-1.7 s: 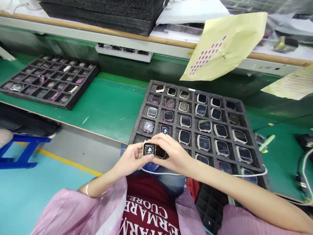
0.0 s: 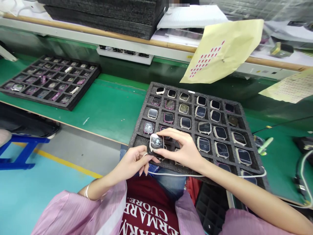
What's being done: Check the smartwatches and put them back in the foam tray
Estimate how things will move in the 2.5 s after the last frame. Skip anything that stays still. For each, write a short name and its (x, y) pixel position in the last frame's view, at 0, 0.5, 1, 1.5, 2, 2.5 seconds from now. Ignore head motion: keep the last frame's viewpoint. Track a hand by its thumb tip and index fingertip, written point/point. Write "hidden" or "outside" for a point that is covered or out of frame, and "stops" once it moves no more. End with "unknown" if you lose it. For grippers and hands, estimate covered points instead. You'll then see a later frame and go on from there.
silver smartwatch with yellow watch face: (156, 142) (153, 151) (151, 152) (152, 153) (152, 157) (152, 154)
left hand: (156, 154)/(155, 157) (156, 157)/(153, 156) (153, 155)/(151, 158) (153, 155)/(152, 157) (154, 158)/(156, 158) (154, 155)/(150, 161)
right hand: (154, 149)/(155, 136) (154, 156)/(151, 145) (152, 158)/(151, 146) (152, 161)/(150, 146) (158, 163)/(153, 150) (154, 164)/(150, 144)

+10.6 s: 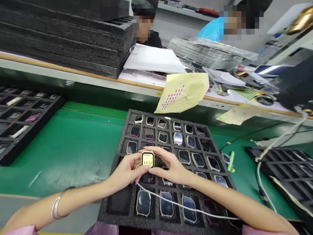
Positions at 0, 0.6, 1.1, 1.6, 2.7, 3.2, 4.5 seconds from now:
silver smartwatch with yellow watch face: (148, 160) (152, 166) (172, 178) (166, 174) (162, 173) (160, 174) (163, 182)
left hand: (153, 165)/(151, 164) (154, 170)/(148, 175) (171, 180)/(175, 182) (166, 178)/(166, 177) (165, 187)/(162, 180) (167, 181)/(162, 175) (167, 191)/(162, 186)
right hand: (150, 171)/(145, 149) (149, 176)/(146, 155) (180, 185)/(172, 168) (173, 188)/(162, 165) (163, 181)/(158, 165) (160, 181)/(156, 165) (170, 200)/(161, 172)

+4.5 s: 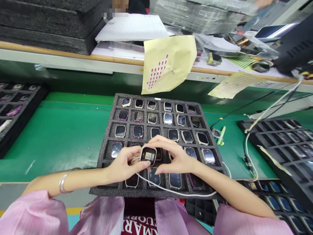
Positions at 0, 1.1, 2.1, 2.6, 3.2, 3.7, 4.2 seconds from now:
silver smartwatch with yellow watch face: (148, 156) (149, 151) (148, 148) (147, 150) (145, 150) (150, 154) (238, 154)
left hand: (151, 163)/(150, 160) (145, 144)/(149, 162) (146, 143)/(155, 154) (145, 144)/(149, 160) (147, 152)/(148, 158) (151, 160)/(152, 157) (144, 174)/(140, 171)
right hand: (153, 169)/(145, 147) (146, 160)/(145, 150) (147, 155)/(142, 142) (147, 159)/(141, 145) (148, 161)/(140, 142) (149, 163)/(146, 145) (228, 152)/(232, 149)

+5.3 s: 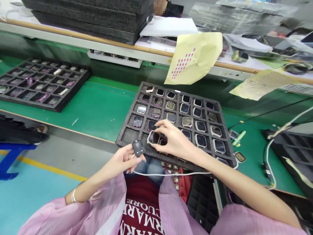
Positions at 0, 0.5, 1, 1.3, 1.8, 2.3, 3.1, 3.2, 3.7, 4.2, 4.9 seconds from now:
black charging dock with white cable: (138, 148) hidden hidden hidden hidden (153, 164) (158, 139) (160, 139) hidden hidden hidden
silver smartwatch: (154, 138) (157, 144) (157, 143) (156, 143) (156, 145) (153, 137) (153, 140) stops
silver smartwatch: hidden hidden hidden hidden hidden hidden (172, 141) (175, 140) (164, 146) (164, 151) (164, 152)
left hand: (143, 157)/(144, 151) (162, 153)/(161, 148) (162, 147)/(162, 146) (161, 146)/(160, 147) (160, 148)/(160, 147) (157, 180)/(157, 170) (166, 153)/(164, 144) (168, 155)/(166, 145) (171, 148)/(169, 146) (170, 152)/(170, 151) (168, 154)/(169, 153)
right hand: (153, 143)/(154, 135) (160, 150)/(154, 139) (158, 151)/(153, 137) (158, 151)/(152, 136) (157, 154)/(152, 137) (151, 146)/(152, 133) (171, 147)/(170, 137) (173, 144)/(172, 133) (164, 152)/(162, 139) (163, 158)/(163, 144) (164, 158)/(164, 145)

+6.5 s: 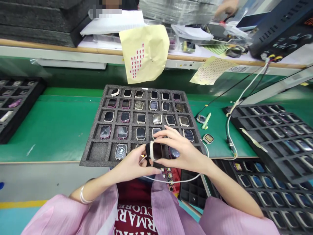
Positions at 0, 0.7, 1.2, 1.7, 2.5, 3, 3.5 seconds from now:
black charging dock with white cable: (148, 152) hidden hidden (147, 152) (167, 151) hidden hidden
silver smartwatch: (156, 151) (152, 155) (153, 155) (160, 155) (161, 151) (162, 149) (162, 149)
purple smartwatch: (174, 153) hidden hidden hidden (181, 153) (166, 159) (167, 160)
left hand: (160, 171)/(155, 154) (158, 158)/(157, 157) (158, 159)/(156, 159) (155, 158)/(154, 151) (175, 169)/(172, 158) (172, 164)/(172, 162) (172, 165)/(170, 164)
right hand: (159, 158)/(155, 145) (154, 162)/(151, 148) (153, 165)/(151, 149) (162, 161)/(159, 147) (180, 161)/(179, 146) (165, 167)/(165, 153) (166, 173)/(167, 154)

